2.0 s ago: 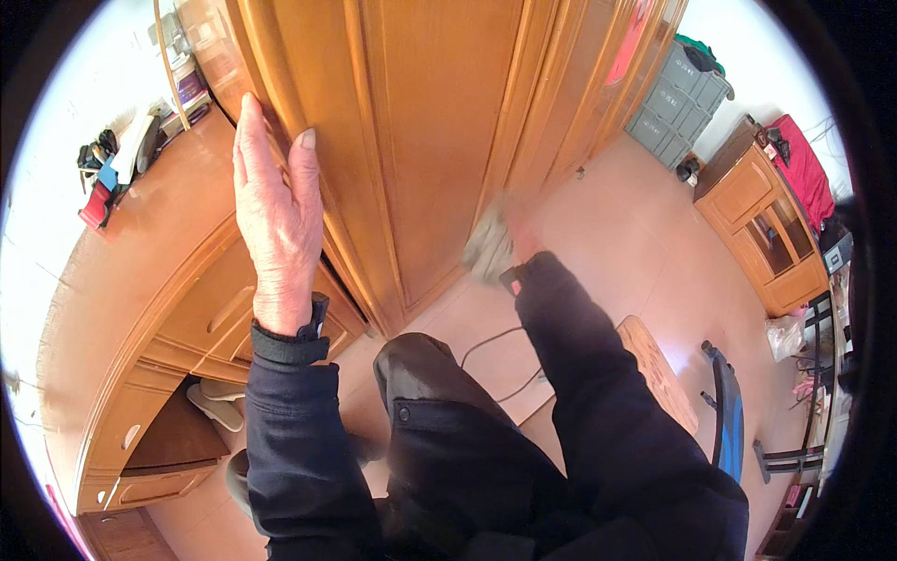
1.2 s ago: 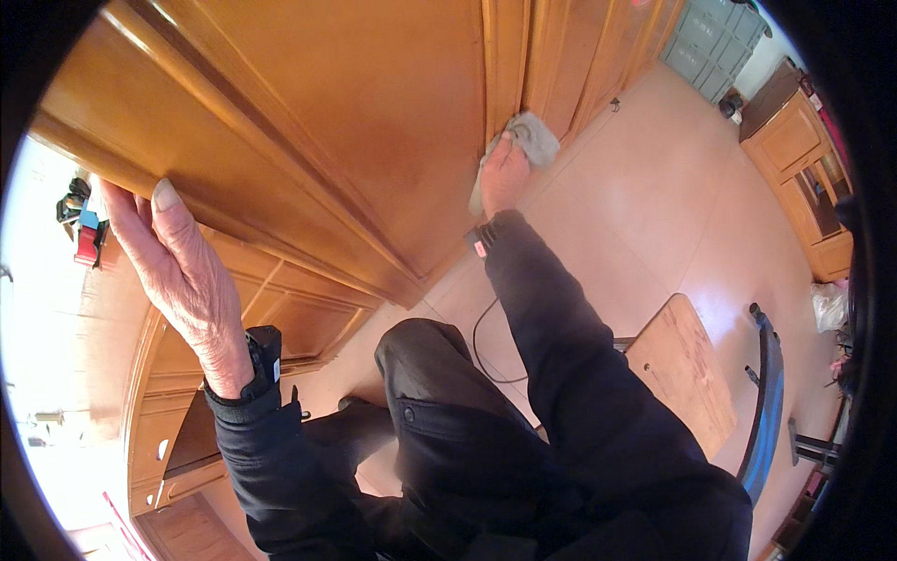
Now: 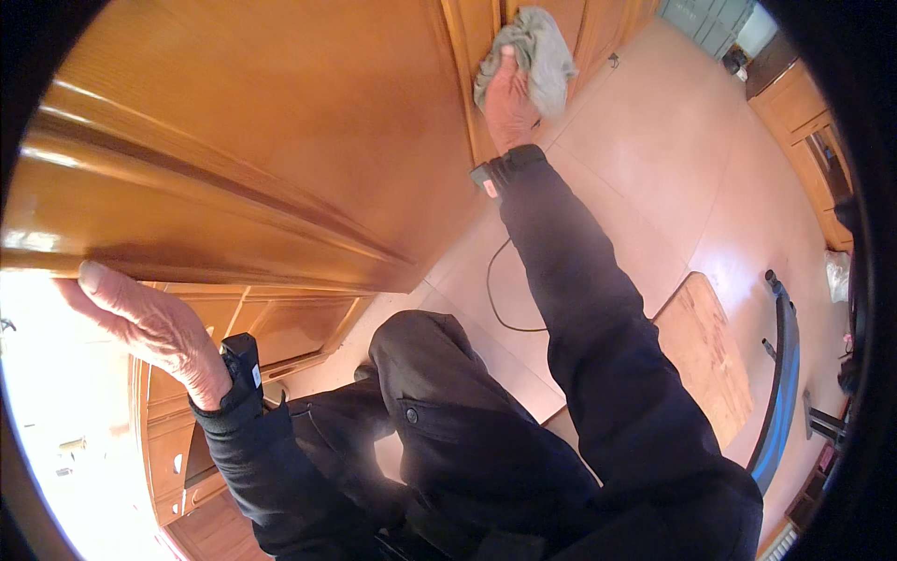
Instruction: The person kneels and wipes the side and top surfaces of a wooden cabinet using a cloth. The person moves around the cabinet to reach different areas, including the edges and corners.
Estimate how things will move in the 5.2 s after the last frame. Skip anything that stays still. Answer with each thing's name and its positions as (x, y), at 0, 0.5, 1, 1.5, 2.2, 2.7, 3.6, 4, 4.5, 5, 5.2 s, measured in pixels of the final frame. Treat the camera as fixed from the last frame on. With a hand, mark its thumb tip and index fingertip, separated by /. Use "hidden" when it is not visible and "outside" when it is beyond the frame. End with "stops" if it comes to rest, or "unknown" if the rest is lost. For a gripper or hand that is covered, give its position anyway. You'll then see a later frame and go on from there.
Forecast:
grey-green cleaning cloth: (533, 56) (494, 204) (513, 187) (502, 177) (507, 117) (525, 9) (518, 159) (490, 201) (487, 149) outside outside
left hand: (84, 275)/(55, 252) (90, 269)/(58, 252) (87, 266)/(56, 251) (88, 281)/(60, 271) (90, 263)/(57, 250) (87, 276)/(63, 260) (66, 285)/(71, 273) (84, 297)/(88, 264) (90, 273)/(59, 253) (97, 253)/(60, 240) (93, 259)/(59, 241)
right hand: (508, 40)/(496, 47) (510, 173)/(503, 181) (522, 168)/(508, 175) (509, 158)/(500, 157) (528, 88)/(510, 85) outside (521, 155)/(517, 154) (490, 197)/(489, 195) (497, 131)/(488, 135) unknown

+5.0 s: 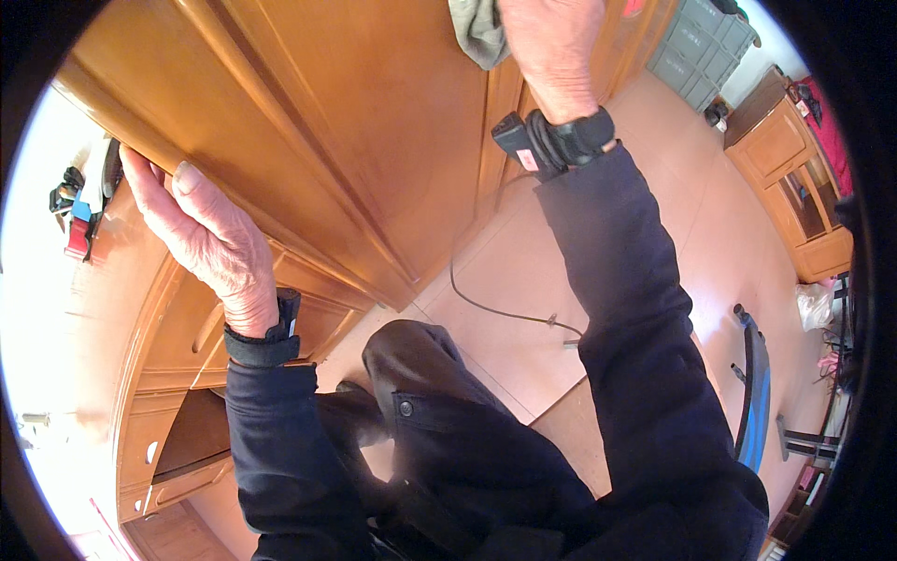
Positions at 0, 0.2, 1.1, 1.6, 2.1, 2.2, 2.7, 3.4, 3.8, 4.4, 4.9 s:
grey-green cleaning cloth: (479, 28) (509, 46) (462, 248) (464, 212) (460, 31) (487, 30) (462, 203) (438, 269) (430, 191) (410, 169) (441, 263)
left hand: (181, 166)/(125, 150) (174, 170)/(124, 151) (151, 188)/(113, 184) (177, 179)/(129, 149) (189, 162)/(130, 143) (189, 162)/(129, 143) (173, 174)/(127, 148) (175, 180)/(129, 155) (186, 163)/(138, 137) (254, 210)/(201, 176) (272, 229)/(217, 197)
right hand: outside (476, 36)/(486, 23) (466, 236)/(469, 241) (470, 194)/(466, 197) outside (431, 20)/(441, 9) (452, 200)/(453, 199) (441, 246)/(436, 246) (437, 164)/(421, 171) (358, 190)/(360, 168) (429, 267)/(431, 264)

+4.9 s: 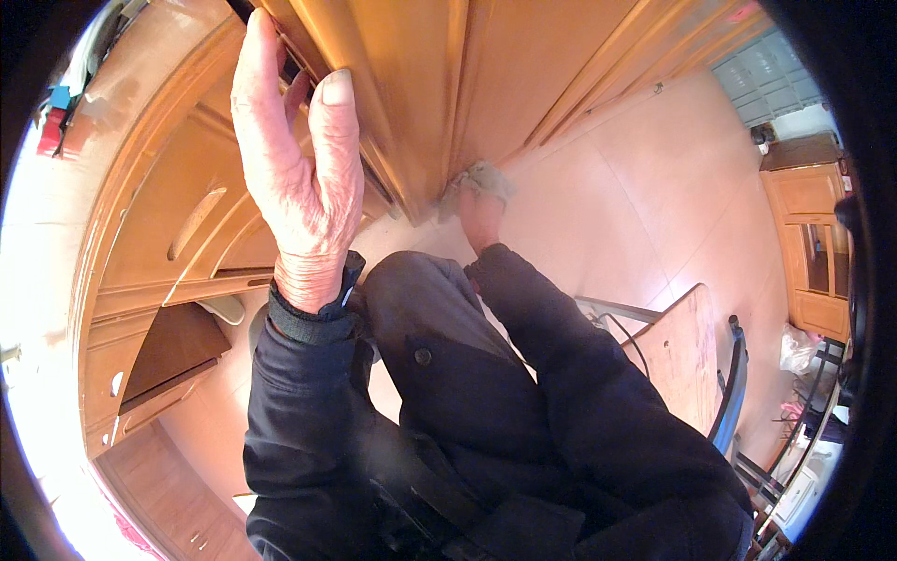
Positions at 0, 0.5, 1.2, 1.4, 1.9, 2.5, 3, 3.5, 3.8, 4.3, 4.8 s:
grey-green cleaning cloth: (478, 184) (442, 218) (533, 99) (529, 6) (457, 187) (449, 229) (403, 242) (391, 222) (392, 228) (389, 219) (374, 191)
left hand: (337, 78)/(253, 22) (339, 94)/(258, 37) (337, 116)/(308, 67) (335, 143)/(326, 104) (318, 166)/(325, 138) (361, 175)/(368, 155) (363, 182)/(370, 157) (322, 209)/(332, 183) (312, 215)/(321, 192) (309, 213)/(321, 191) (294, 211)/(305, 192)
right hand: (463, 185)/(465, 182) (450, 198)/(442, 199) (556, 88)/(544, 61) unknown

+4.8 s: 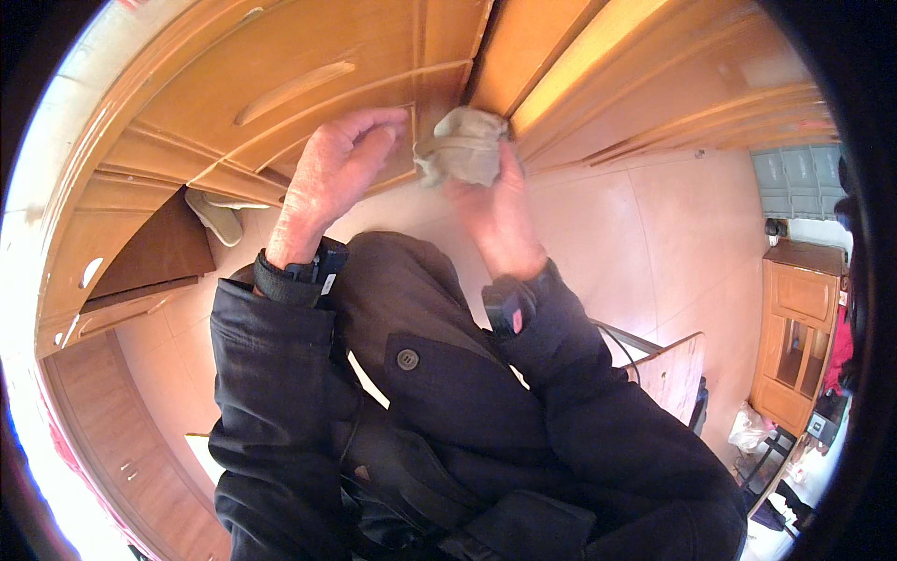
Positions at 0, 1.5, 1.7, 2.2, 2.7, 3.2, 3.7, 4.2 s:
grey-green cleaning cloth: (462, 146) (426, 180) (427, 172) (439, 132) outside outside hidden hidden
left hand: (387, 130)/(398, 119) (377, 129)/(387, 113) (370, 130)/(380, 116) (369, 133)/(378, 120) (394, 139)/(404, 122) (424, 140)/(429, 118) (487, 142)/(481, 104) (491, 141)/(483, 106)
right hand: (500, 139)/(481, 124) (424, 175)/(421, 177) (422, 175)/(418, 173) (455, 123)/(453, 117) (586, 5)/outside unknown

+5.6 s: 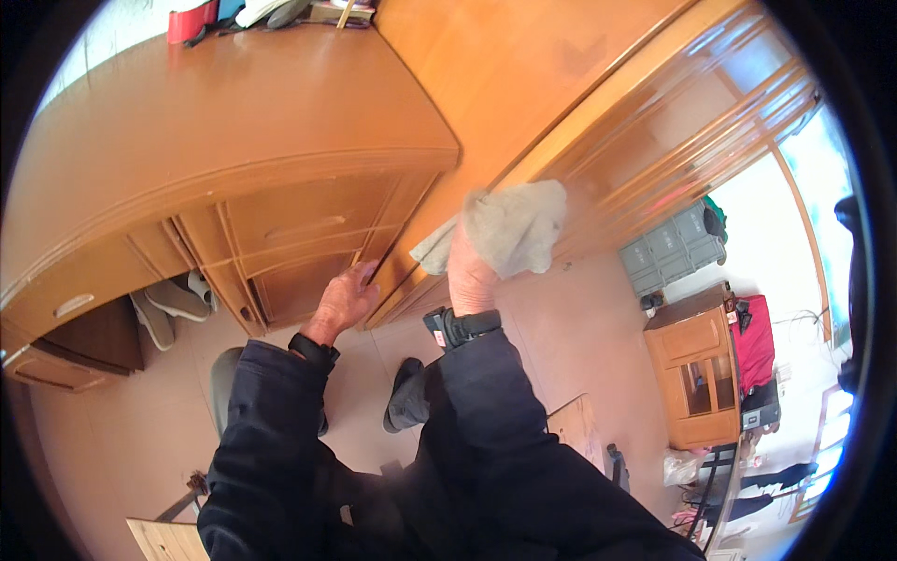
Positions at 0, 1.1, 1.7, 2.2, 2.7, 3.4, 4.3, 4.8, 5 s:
grey-green cleaning cloth: (505, 227) (373, 358) (368, 335) (398, 340) (349, 330) (352, 319) (374, 291) (356, 369) (363, 355)
left hand: (374, 289)/(371, 263) (358, 269)/(358, 258) (368, 302)/(364, 302) (393, 334)/(405, 332) (353, 347)/(348, 333) (365, 324)/(362, 323) (367, 295)/(371, 281) (352, 356)/(354, 354) (354, 342)/(362, 340)
right hand: (478, 205)/(486, 210) (369, 341)/(369, 340) (368, 338)/(365, 331) (397, 359)/(400, 352) (406, 340)/(400, 319) (417, 350)/(409, 329) (415, 344)/(409, 327) (422, 346)/(415, 330) (423, 346)/(416, 329)

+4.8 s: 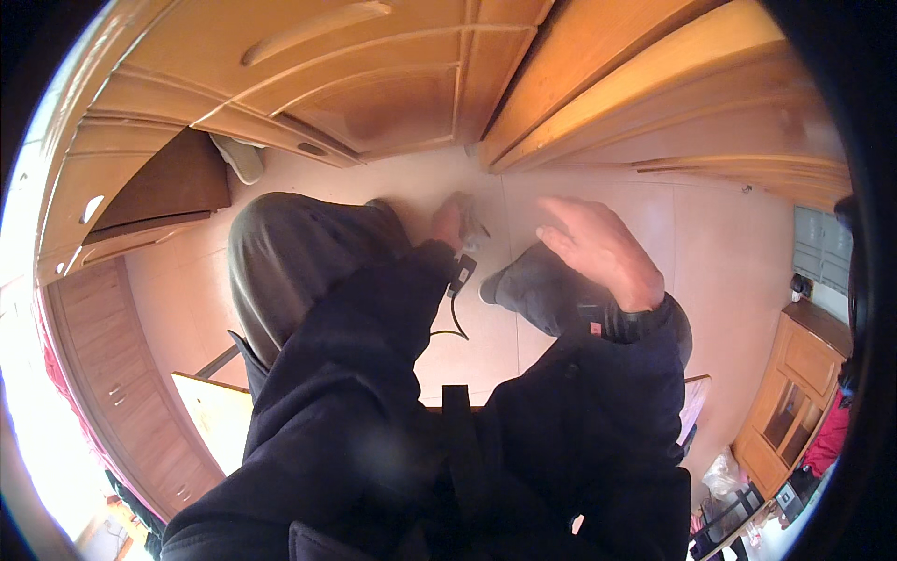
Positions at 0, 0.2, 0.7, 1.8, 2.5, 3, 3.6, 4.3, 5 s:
grey-green cleaning cloth: (468, 219) (482, 202) (489, 181) (507, 160) (513, 194) (526, 171) (643, 133) (610, 130) hidden
left hand: (467, 203)/(471, 199) (475, 185)/(486, 183) (501, 192)/(493, 181) (500, 131)/(515, 133) (496, 152)/(523, 163) (507, 142)/(532, 150) (491, 104)/(484, 93) (528, 119)/(525, 87) (538, 131)/(529, 88)
right hand: (546, 230)/(545, 201) (546, 231)/(545, 201) (552, 235)/(550, 207) (547, 214)/(548, 196) (526, 207)/(524, 158) (531, 196)/(537, 152) (662, 155)/(660, 124) (602, 174)/(616, 144) unknown

